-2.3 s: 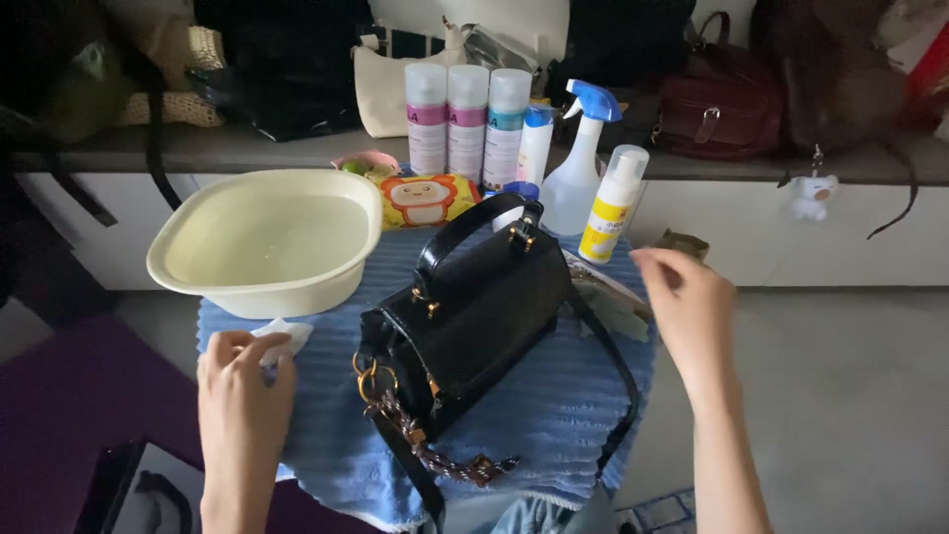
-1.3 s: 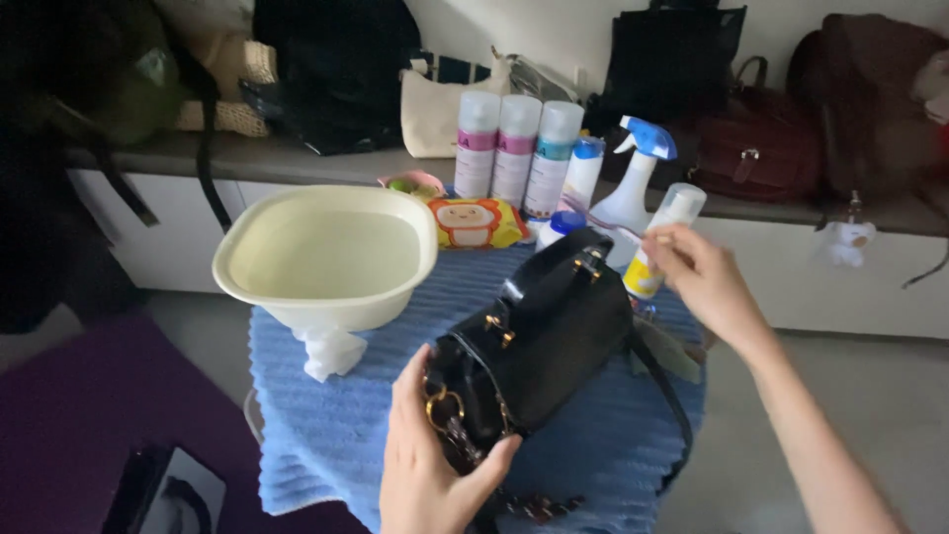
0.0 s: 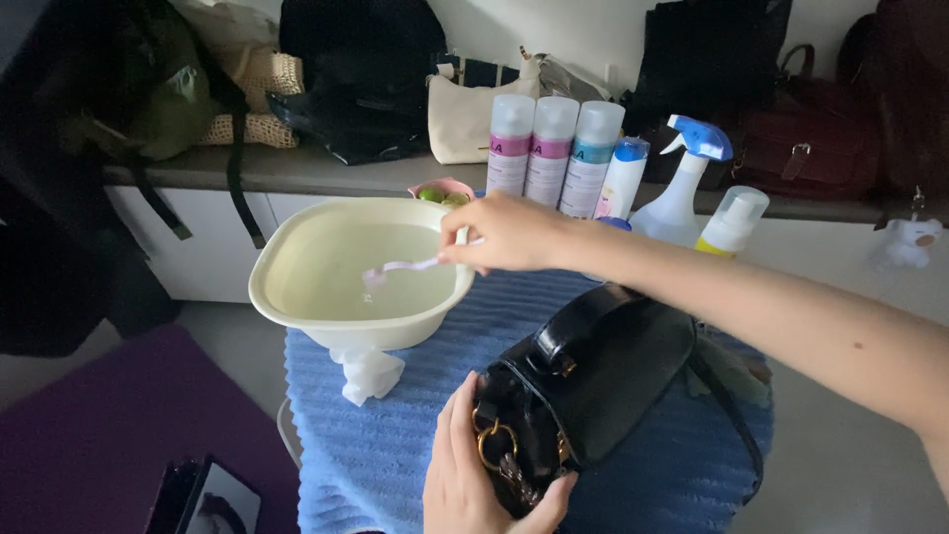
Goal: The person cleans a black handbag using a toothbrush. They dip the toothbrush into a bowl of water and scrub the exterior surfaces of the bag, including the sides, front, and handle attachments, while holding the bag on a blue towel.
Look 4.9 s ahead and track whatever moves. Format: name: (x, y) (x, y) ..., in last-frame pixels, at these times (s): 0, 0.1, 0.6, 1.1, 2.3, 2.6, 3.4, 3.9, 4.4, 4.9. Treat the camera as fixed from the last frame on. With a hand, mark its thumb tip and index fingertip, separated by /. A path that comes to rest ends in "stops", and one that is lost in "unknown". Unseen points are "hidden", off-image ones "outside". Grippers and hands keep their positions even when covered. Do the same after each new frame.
black leather handbag: (584, 383) (585, 381) (579, 380) (577, 376) (574, 373) (571, 371) (568, 371) (571, 367) (565, 365) (584, 338)
purple toothbrush: (430, 264) (433, 235) (513, 254) (539, 199) (668, 412) (698, 400) (700, 386) (607, 465) (674, 421) (724, 396)
left hand: (569, 472)/(473, 378) (570, 475)/(474, 377) (573, 466)/(476, 379) (569, 482)/(472, 378) (590, 426)/(545, 363) (587, 425)/(544, 364) (588, 427)/(543, 362) (588, 428)/(545, 363) (595, 448)/(497, 345) (555, 411)/(522, 315)
right hand: (440, 260)/(447, 265) (451, 238)/(453, 239) (533, 247)/(536, 256) (564, 193)/(556, 206) (686, 461)/(674, 439) (707, 442)/(700, 416) (708, 436)/(699, 410) (627, 517)/(612, 501) (690, 470)/(683, 450) (735, 434)/(724, 406)

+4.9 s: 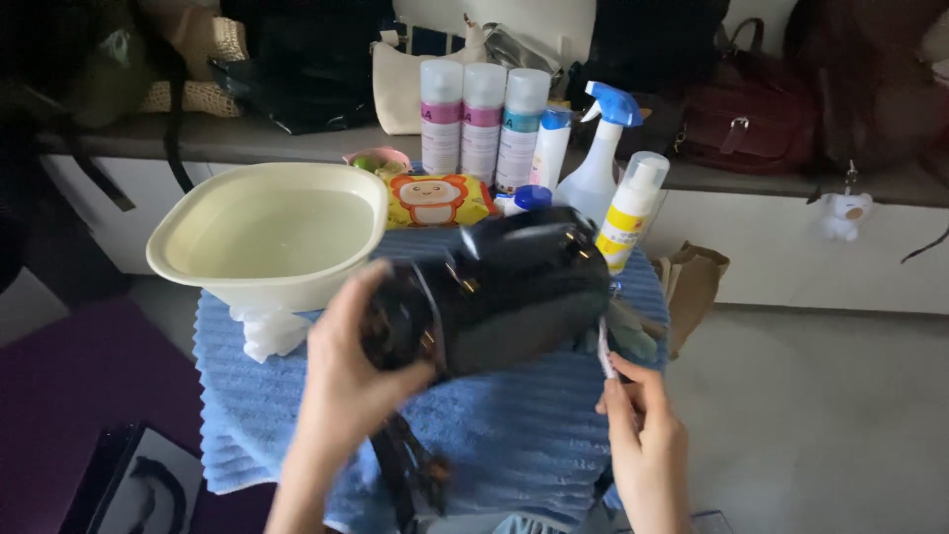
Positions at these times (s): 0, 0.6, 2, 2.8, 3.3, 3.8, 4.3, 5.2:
black leather handbag: (489, 300) (461, 289) stops
purple toothbrush: (605, 350) (617, 359) (477, 390) (463, 396) (459, 376) (463, 372) (461, 372) (481, 367)
left hand: (424, 360)/(390, 269) (404, 354)/(409, 356) (396, 328)/(416, 366) (397, 364)/(424, 394) (400, 345)/(421, 361) (402, 344)/(420, 360) (399, 340)/(420, 359) (400, 339)/(424, 374)
right hand: (613, 386)/(611, 361) (622, 396)/(619, 371) (496, 427)/(470, 397) (485, 428)/(468, 402) (474, 408)/(465, 381) (475, 408)/(466, 381) (473, 408)/(461, 382) (487, 400)/(482, 377)

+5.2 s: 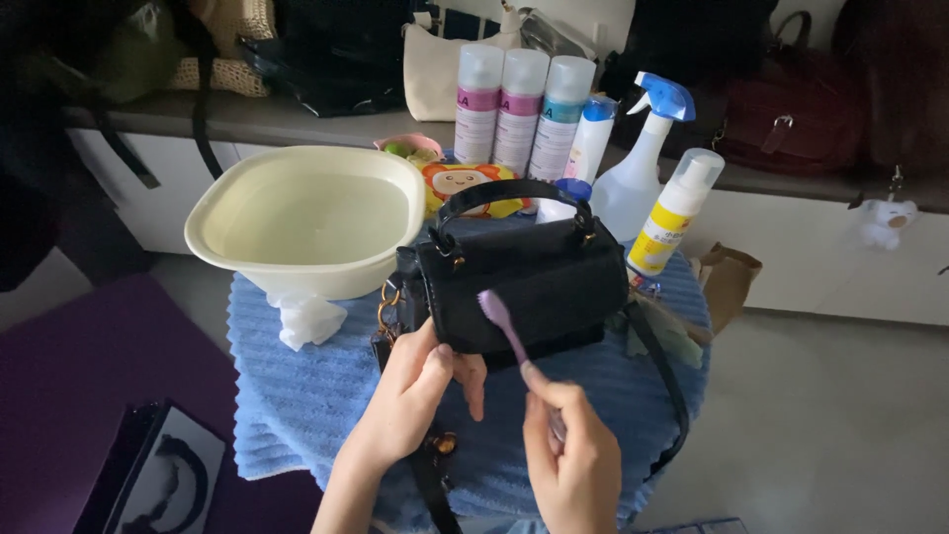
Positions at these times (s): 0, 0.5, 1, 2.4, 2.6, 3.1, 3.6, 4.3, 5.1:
purple toothbrush: (525, 365) (538, 358) (539, 352) (502, 359) (510, 362) (508, 380) (575, 362) (578, 371) (524, 364)
right hand: (532, 399)/(526, 375) (540, 396)/(536, 371) (541, 394)/(539, 362) (515, 402)/(505, 366) (520, 403)/(511, 372) (522, 415)/(511, 397) (583, 394)/(579, 375) (590, 407)/(583, 388) (536, 403)/(529, 384)

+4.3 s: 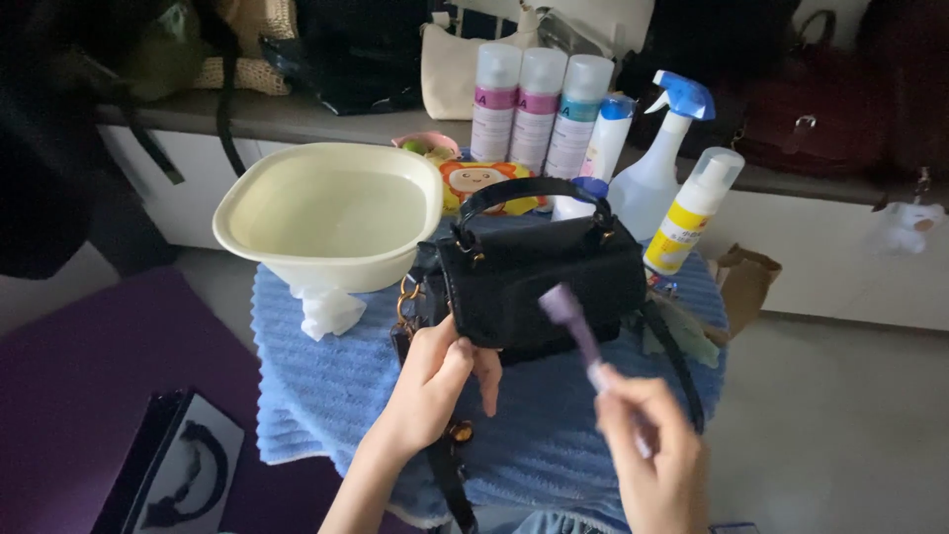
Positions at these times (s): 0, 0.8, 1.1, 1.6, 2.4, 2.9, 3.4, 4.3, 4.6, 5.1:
purple toothbrush: (595, 368) (541, 359) (532, 371) (552, 369) (598, 355) (564, 368) (634, 375) (645, 383) (533, 415) (528, 400)
right hand: (606, 403)/(600, 384) (553, 397)/(546, 379) (546, 403)/(539, 390) (559, 409)/(556, 391) (600, 394)/(598, 384) (568, 408)/(566, 384) (638, 411)/(634, 403) (647, 415)/(645, 396) (552, 445)/(537, 432) (543, 435)/(531, 412)

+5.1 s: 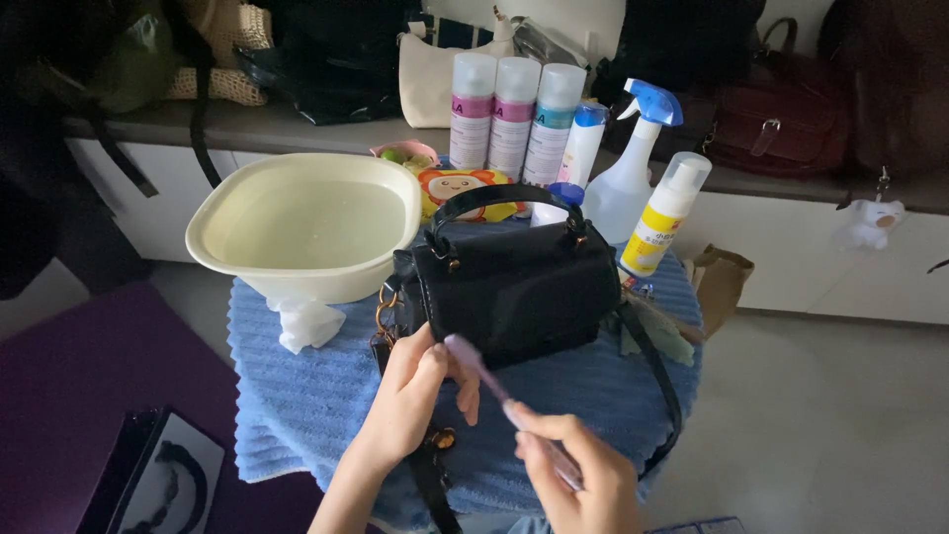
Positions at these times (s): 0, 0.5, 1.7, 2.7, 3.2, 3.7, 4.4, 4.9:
black leather handbag: (509, 294) (508, 296) (507, 293) (507, 295) (504, 302) (499, 314) (503, 310) (508, 287)
purple toothbrush: (510, 405) (530, 380) (581, 331) (523, 317) (536, 357) (614, 328) (605, 334) (525, 348)
left hand: (454, 340)/(472, 384) (453, 344)/(468, 367) (452, 337)/(477, 364) (452, 341)/(473, 364) (448, 340)/(469, 364) (435, 347)/(476, 353) (438, 345)/(480, 353) (452, 335)/(474, 386)
right hand: (526, 439)/(514, 417) (541, 417)/(534, 395) (589, 366)/(585, 338) (544, 353)/(527, 338) (557, 393)/(538, 368) (624, 361)/(616, 336) (614, 364)/(604, 341) (529, 384)/(522, 352)

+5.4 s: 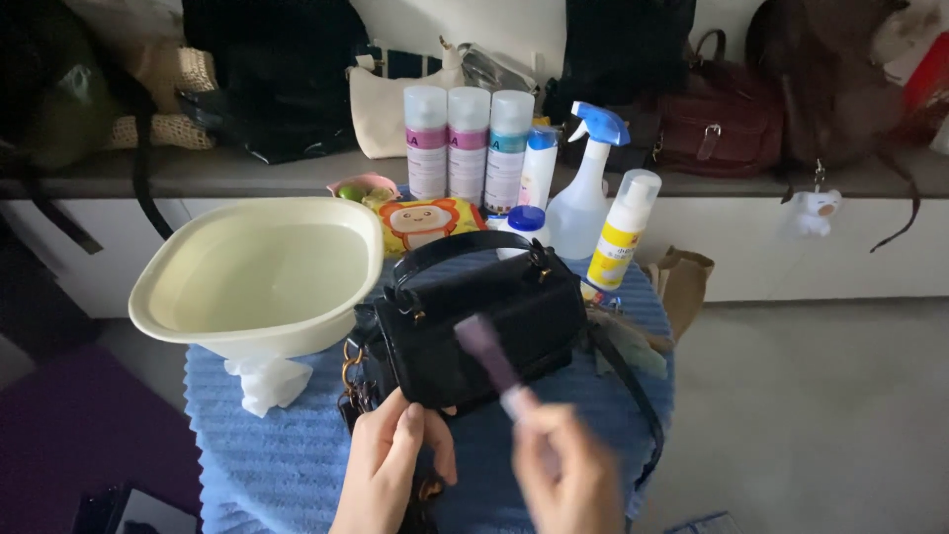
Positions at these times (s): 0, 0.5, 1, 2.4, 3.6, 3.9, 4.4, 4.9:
purple toothbrush: (515, 396) (520, 415) (556, 440) (430, 349) (431, 358) (423, 339) (509, 377) (494, 368)
left hand: (420, 398)/(456, 421) (419, 397)/(461, 419) (424, 398)/(462, 420) (419, 400)/(430, 450) (419, 401)/(421, 457) (419, 402)/(421, 459) (419, 399)/(445, 433) (416, 397)/(438, 439)
right hand: (524, 429)/(519, 426) (519, 446)/(522, 449) (558, 467)/(553, 457) (464, 388)/(445, 359) (455, 437)/(439, 365) (449, 404)/(433, 345) (553, 418)/(514, 367) (531, 410)/(489, 362)

